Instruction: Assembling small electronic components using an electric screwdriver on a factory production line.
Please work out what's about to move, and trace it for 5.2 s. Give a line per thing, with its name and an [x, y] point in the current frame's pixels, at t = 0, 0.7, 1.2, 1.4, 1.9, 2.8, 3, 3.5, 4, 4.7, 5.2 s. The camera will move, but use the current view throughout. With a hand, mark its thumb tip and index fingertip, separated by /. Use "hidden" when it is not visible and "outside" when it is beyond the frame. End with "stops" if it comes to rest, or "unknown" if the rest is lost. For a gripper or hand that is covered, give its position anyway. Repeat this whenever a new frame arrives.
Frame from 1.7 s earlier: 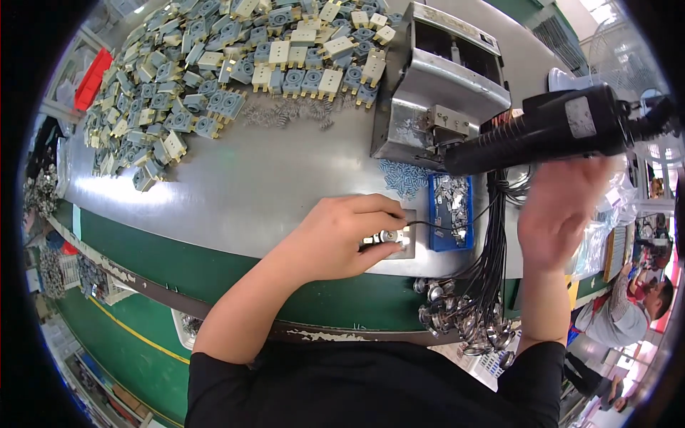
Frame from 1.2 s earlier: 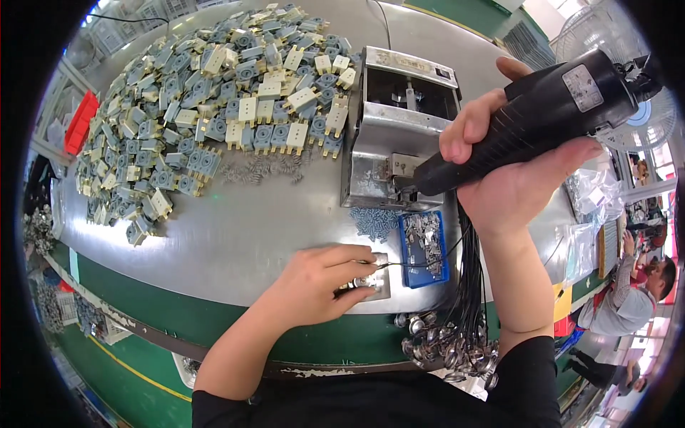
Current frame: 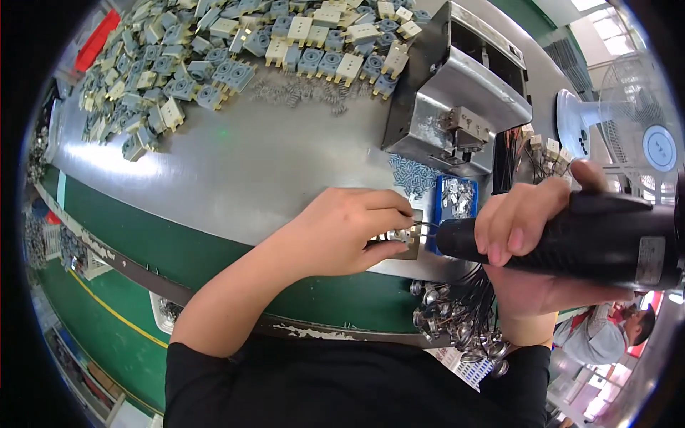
black electric screwdriver: [567, 241] [534, 249] [523, 263] [527, 259] [593, 175] [596, 116] [589, 119] [513, 219] [504, 234] [495, 240] [532, 156]
right hand: [638, 312]/[571, 119] [551, 325]/[537, 171] [472, 322]/[519, 211] [536, 317]/[516, 166] [668, 274]/[620, 85] [647, 170]/[557, 66] [645, 176]/[551, 71] [632, 323]/[520, 92] [608, 320]/[500, 131] [574, 294]/[481, 172] [573, 173]/[521, 94]

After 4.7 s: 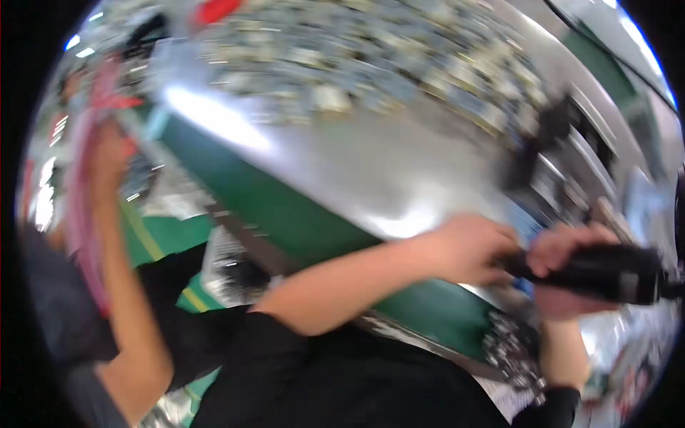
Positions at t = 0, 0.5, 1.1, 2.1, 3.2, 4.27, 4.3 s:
black electric screwdriver: [589, 271] [613, 227] [625, 229] stops
right hand: [619, 326]/[583, 229] [634, 244]/[613, 177] [521, 297]/[527, 266] [513, 280]/[521, 260] [515, 279]/[523, 256] [512, 285]/[523, 260] [509, 288]/[522, 263]

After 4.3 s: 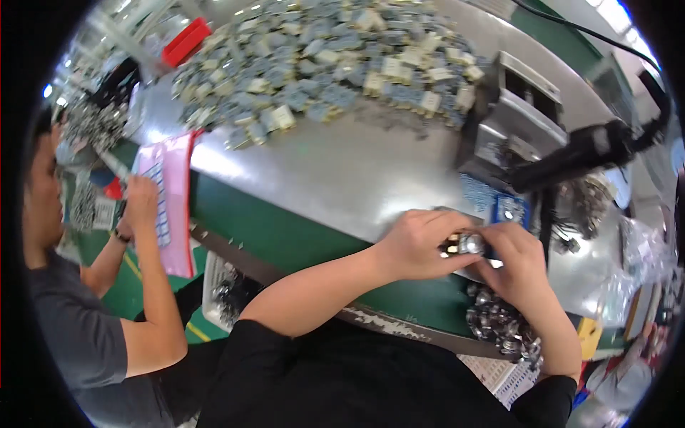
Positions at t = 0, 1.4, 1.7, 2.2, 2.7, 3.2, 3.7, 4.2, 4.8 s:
thermostat assembly with metal cap and black lead: [468, 244] [611, 198] [611, 198] [611, 198] [611, 198] [611, 198] [611, 198] hidden hidden
metal sensor disc with black lead: hidden [484, 291] [444, 288] [452, 301] [459, 291] [534, 289] [594, 281] [471, 262] [469, 241]
left hand: [472, 260]/[469, 231] [497, 296]/[501, 279] [483, 268]/[485, 260] [479, 280]/[487, 267] [461, 322]/[487, 276] [475, 294]/[477, 240] [465, 303]/[476, 281] [461, 254]/[460, 250] [467, 244]/[474, 235]
right hand: [478, 259]/[482, 231] [619, 212]/[622, 206] [602, 236]/[600, 231] [526, 265]/[525, 253] [511, 274]/[518, 257] [549, 257]/[547, 254] [606, 270]/[599, 266] [490, 269]/[488, 258] [501, 254]/[502, 248]

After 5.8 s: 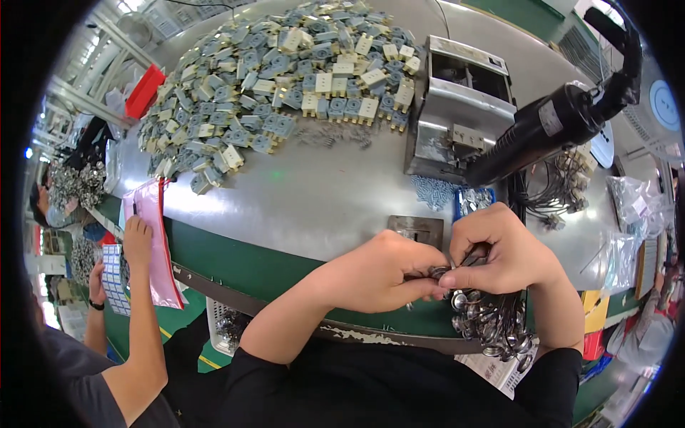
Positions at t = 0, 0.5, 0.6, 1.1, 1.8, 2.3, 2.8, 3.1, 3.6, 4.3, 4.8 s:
metal sensor disc with black lead: [441, 275] [432, 262] [432, 256] [422, 230] [447, 225] [450, 221] [441, 237] [473, 230] [451, 220] [478, 227] [516, 206]
grey and cream switch block: [232, 157] [232, 157] [232, 157] [232, 157] [232, 157] [232, 157] [232, 157] [232, 157] [275, 161] [295, 187] [318, 200]
left hand: [439, 291]/[444, 279] [432, 268]/[444, 262] [426, 251]/[442, 254] [433, 238]/[432, 221] [447, 230]/[443, 245] [454, 225]/[449, 237] [445, 230]/[447, 251] [314, 174]/[292, 154] [276, 180]/[257, 167] [312, 201]/[300, 175] [339, 212]/[328, 190]
right hand: [443, 285]/[465, 269] [454, 245]/[442, 230] [461, 245]/[439, 235] [459, 245]/[436, 223] [471, 233]/[459, 217] [469, 239]/[455, 216] [469, 253]/[451, 230] [482, 253]/[486, 239] [483, 232]/[479, 216] [486, 231]/[484, 225] [496, 214]/[498, 215]

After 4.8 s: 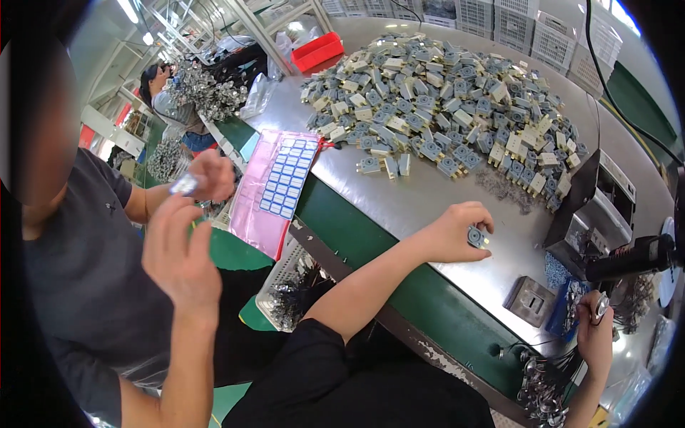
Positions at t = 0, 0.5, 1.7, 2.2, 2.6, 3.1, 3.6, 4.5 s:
metal sensor disc with black lead: [599, 307] [594, 308] [583, 307] [585, 309] [588, 312] [589, 313] [589, 318] [577, 302]
grey and cream switch block: [477, 238] [478, 228] [492, 236] [520, 274] [535, 303] [536, 310] [537, 299] [537, 299]
left hand: [486, 254]/[487, 233] [483, 243]/[490, 221] [493, 250]/[502, 228] [516, 289]/[529, 267] [530, 315]/[538, 301] [530, 314]/[536, 306] [515, 227]/[514, 209] [469, 181]/[469, 178]
right hand: [584, 308]/[585, 309] [579, 312]/[579, 305] [578, 320]/[578, 309] [580, 321]/[580, 313] [581, 323]/[580, 312] [583, 317]/[583, 311] [582, 333]/[580, 326] [577, 324]/[580, 324]

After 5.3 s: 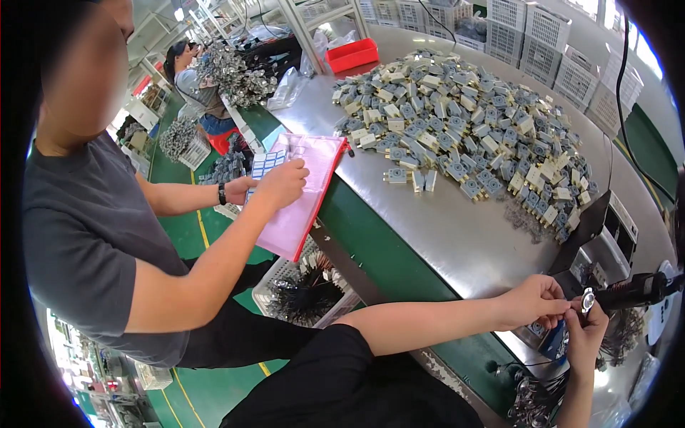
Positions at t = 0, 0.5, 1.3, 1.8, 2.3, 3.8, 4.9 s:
metal sensor disc with black lead: [588, 301] [579, 302] [583, 310] [589, 298] [569, 295] [575, 295] [582, 315]
left hand: [567, 304]/[560, 303] [540, 326]/[553, 314] [557, 321]/[557, 312] [559, 314]/[557, 304] [543, 312]/[541, 300] [547, 302]/[546, 296] [533, 335]/[540, 326]
right hand: [568, 312]/[570, 310] [567, 308]/[566, 318] [569, 323]/[569, 320] [573, 308]/[571, 306] [558, 303]/[560, 315] [562, 302]/[564, 306] [578, 337]/[581, 325]

